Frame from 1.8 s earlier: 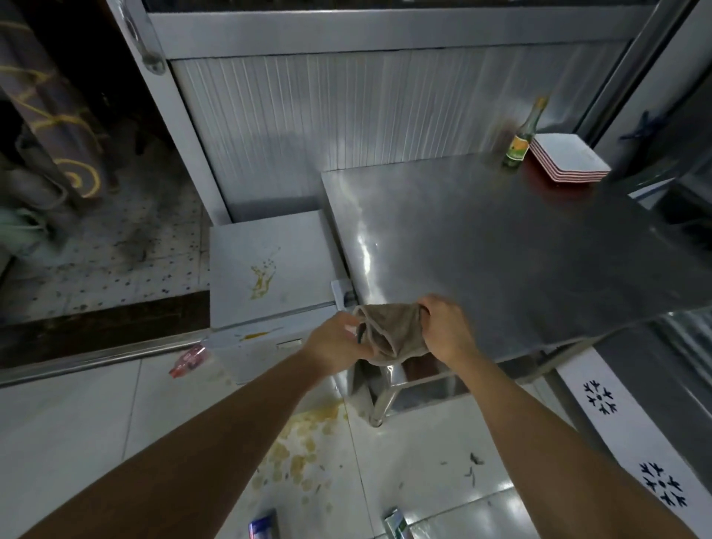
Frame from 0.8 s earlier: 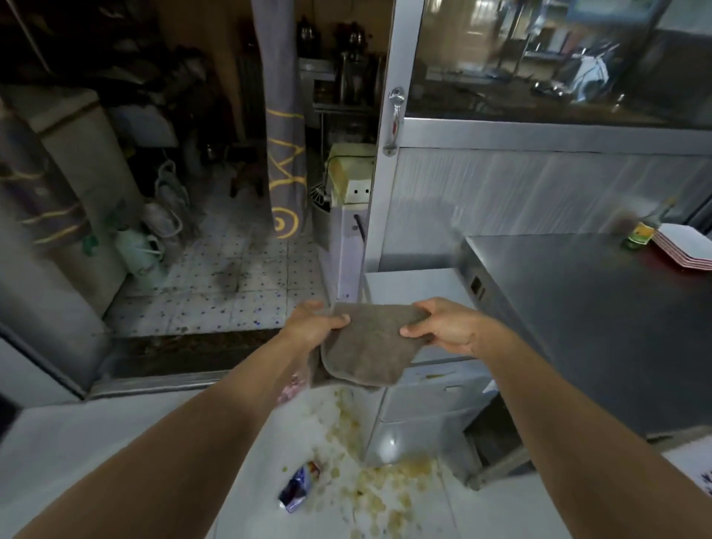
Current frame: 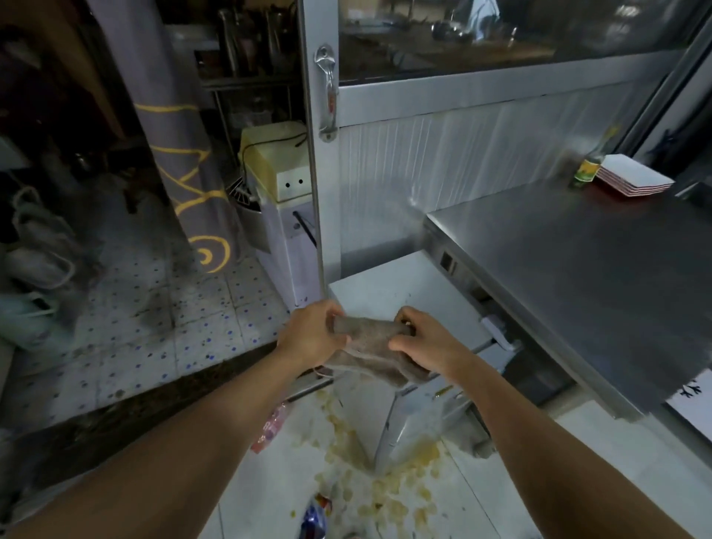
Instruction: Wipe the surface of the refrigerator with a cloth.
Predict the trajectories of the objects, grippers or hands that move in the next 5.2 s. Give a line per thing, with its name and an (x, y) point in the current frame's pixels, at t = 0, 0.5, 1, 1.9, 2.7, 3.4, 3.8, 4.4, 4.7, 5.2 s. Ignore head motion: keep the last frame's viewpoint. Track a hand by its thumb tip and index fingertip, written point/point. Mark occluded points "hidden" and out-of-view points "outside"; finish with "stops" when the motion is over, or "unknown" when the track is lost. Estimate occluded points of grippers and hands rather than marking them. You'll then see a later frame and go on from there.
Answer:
gray-brown cloth: (369, 348) (372, 268) (349, 283) (380, 266) (447, 272) (397, 286) (414, 283) (374, 292) (362, 278) (348, 291)
left hand: (350, 337)/(344, 318) (335, 290)/(329, 275) (323, 287)/(324, 273) (353, 281)/(355, 277) (368, 270)/(378, 264) (365, 279)/(368, 263) (357, 288)/(359, 269) (332, 294)/(345, 277) (320, 291)/(330, 275) (319, 283)/(327, 267)
right hand: (392, 342)/(397, 336) (382, 270)/(379, 256) (347, 289)/(346, 272) (371, 271)/(370, 262) (441, 274)/(451, 269) (386, 296)/(387, 280) (403, 289)/(408, 272) (362, 303)/(369, 286) (350, 285)/(358, 268) (337, 315)/(337, 290)

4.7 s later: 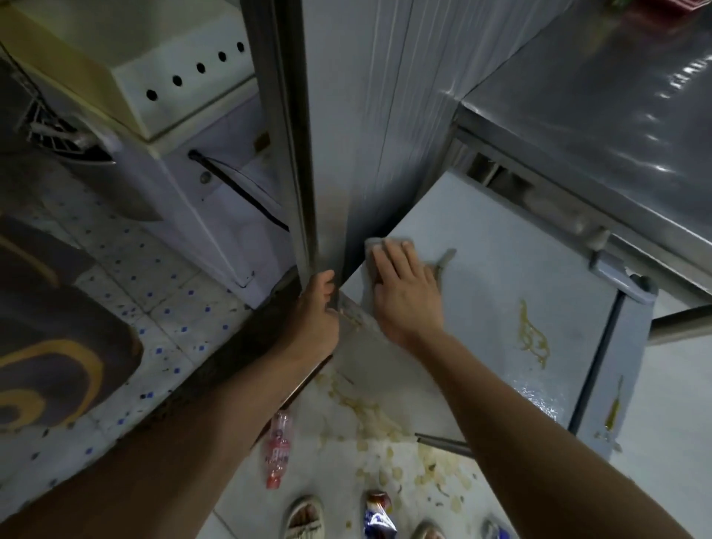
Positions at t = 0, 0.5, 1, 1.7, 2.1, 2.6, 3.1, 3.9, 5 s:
gray-brown cloth: (395, 261) (380, 293) (476, 345) (541, 279) (561, 259) (588, 239) (600, 250) (637, 277) (601, 342)
left hand: (329, 311)/(331, 271) (334, 309)/(331, 267) (426, 318)/(431, 275) (474, 283)/(487, 243) (491, 265)/(498, 223) (486, 267)/(500, 226) (506, 280)/(526, 243) (504, 279)/(524, 243) (513, 323)/(542, 291)
right hand: (379, 282)/(378, 243) (378, 343)/(360, 298) (469, 389)/(455, 347) (531, 306)/(526, 266) (527, 296)/(531, 265) (567, 263)/(579, 236) (594, 282)/(606, 253) (631, 304)/(657, 291) (595, 385)/(605, 351)

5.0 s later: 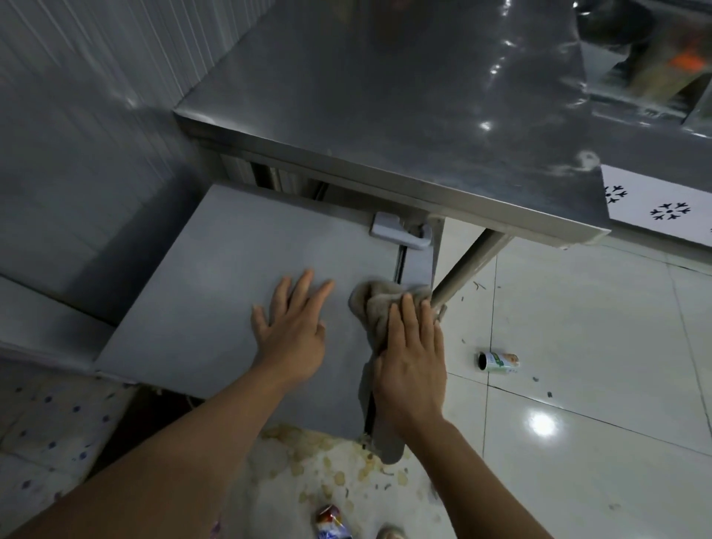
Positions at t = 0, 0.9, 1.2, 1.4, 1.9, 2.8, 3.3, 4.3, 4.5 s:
gray-brown cloth: (384, 306) (335, 290) (327, 395) (352, 344) (356, 418) (267, 373) (190, 366) (89, 364) (138, 366)
left hand: (313, 317)/(327, 276) (278, 355)/(297, 303) (275, 373)/(283, 323) (277, 372)/(285, 324) (259, 402)/(269, 355) (170, 389)/(200, 337) (116, 384)/(145, 346) (104, 378)/(77, 386) (102, 391)/(78, 394)
right hand: (383, 352)/(396, 311) (342, 316)/(338, 285) (332, 443)/(320, 400) (363, 371)/(364, 333) (366, 457)/(374, 416) (251, 403)/(266, 366) (185, 392)/(196, 360) (116, 385)/(87, 357) (146, 391)/(128, 369)

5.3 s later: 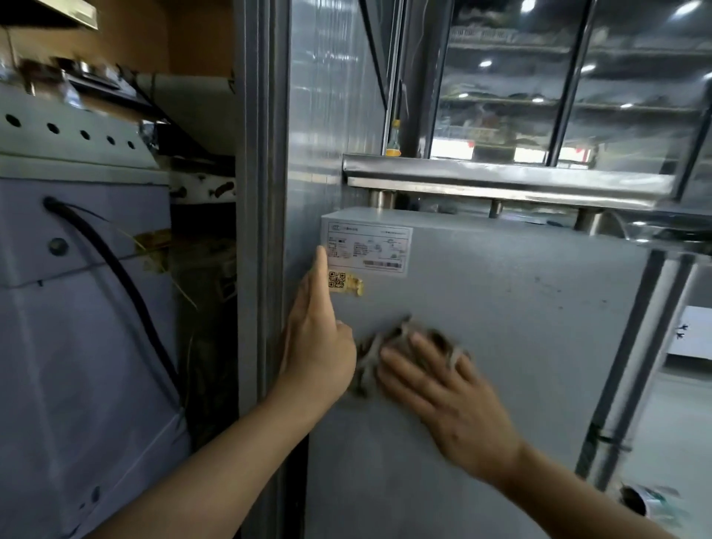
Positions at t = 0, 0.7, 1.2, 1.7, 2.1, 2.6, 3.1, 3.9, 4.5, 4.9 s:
gray-brown cloth: (400, 353) (496, 342) (569, 337) (612, 330) (600, 379) (602, 329) (510, 339) (398, 406) (358, 425) (329, 323)
left hand: (334, 316)/(320, 239) (416, 299)/(428, 223) (465, 288)/(475, 227) (461, 289)/(470, 227) (462, 286)/(470, 224) (419, 398)/(438, 333) (393, 401)/(403, 335) (344, 430)/(333, 366) (321, 450)/(288, 380) (282, 445)/(264, 385)
right hand: (416, 399)/(380, 358) (495, 376)/(485, 328) (544, 365)/(573, 318) (585, 354)/(632, 314) (572, 402)/(614, 367) (572, 353)/(603, 312) (488, 373)/(499, 328) (400, 441)/(380, 403) (359, 459)/(336, 423) (327, 363)/(311, 324)

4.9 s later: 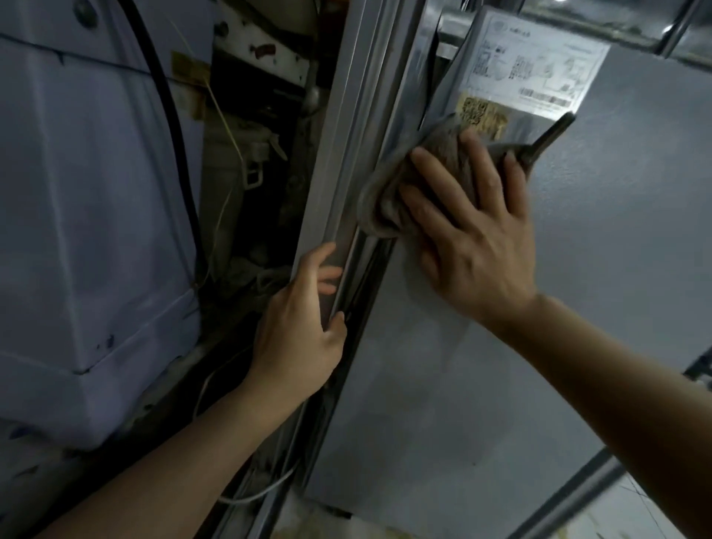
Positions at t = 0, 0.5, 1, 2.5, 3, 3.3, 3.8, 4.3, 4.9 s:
gray-brown cloth: (434, 178) (358, 360) (467, 278) (592, 418) (592, 442) (567, 467) (524, 459) (476, 416) (412, 424)
left hand: (343, 313)/(335, 242) (311, 345)/(315, 285) (372, 345)/(371, 285) (398, 356)/(355, 314) (397, 355)/(354, 314) (392, 364)/(350, 325) (385, 391)/(339, 353) (382, 396)/(347, 359) (345, 410)/(342, 378)
right hand: (418, 229)/(409, 176) (356, 395)/(340, 369) (460, 308)/(448, 265) (577, 452)/(584, 410) (576, 470)/(610, 433) (558, 496)/(573, 455) (530, 488)/(507, 452) (477, 448)/(462, 412) (418, 454)/(388, 422)

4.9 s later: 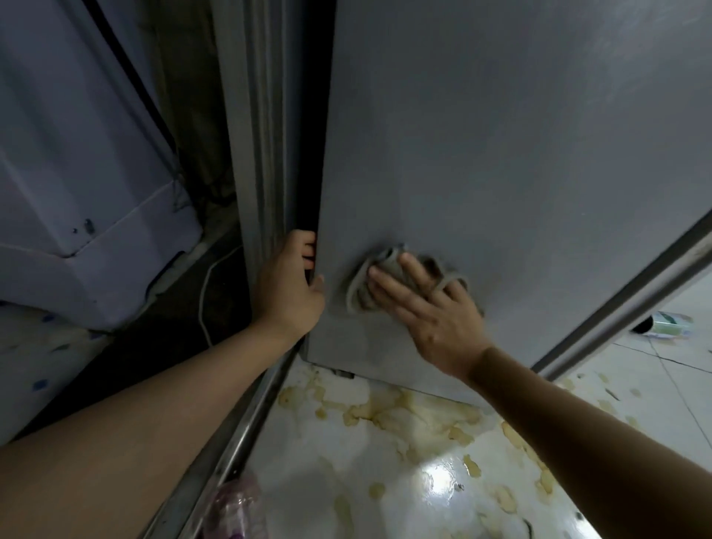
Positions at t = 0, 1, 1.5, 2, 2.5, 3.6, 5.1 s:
gray-brown cloth: (398, 281) (332, 206) (319, 329) (325, 297) (364, 360) (468, 313) (491, 383)
left hand: (324, 270)/(318, 238) (254, 291)/(260, 256) (250, 316)/(255, 282) (258, 320)/(267, 288) (305, 319)/(308, 283) (344, 303)/(309, 291) (337, 323)/(306, 305)
right hand: (406, 311)/(370, 279) (330, 242)/(309, 205) (325, 358)/(299, 337) (349, 318)/(308, 299) (387, 391)/(347, 372) (477, 326)/(460, 305) (513, 399)/(493, 382)

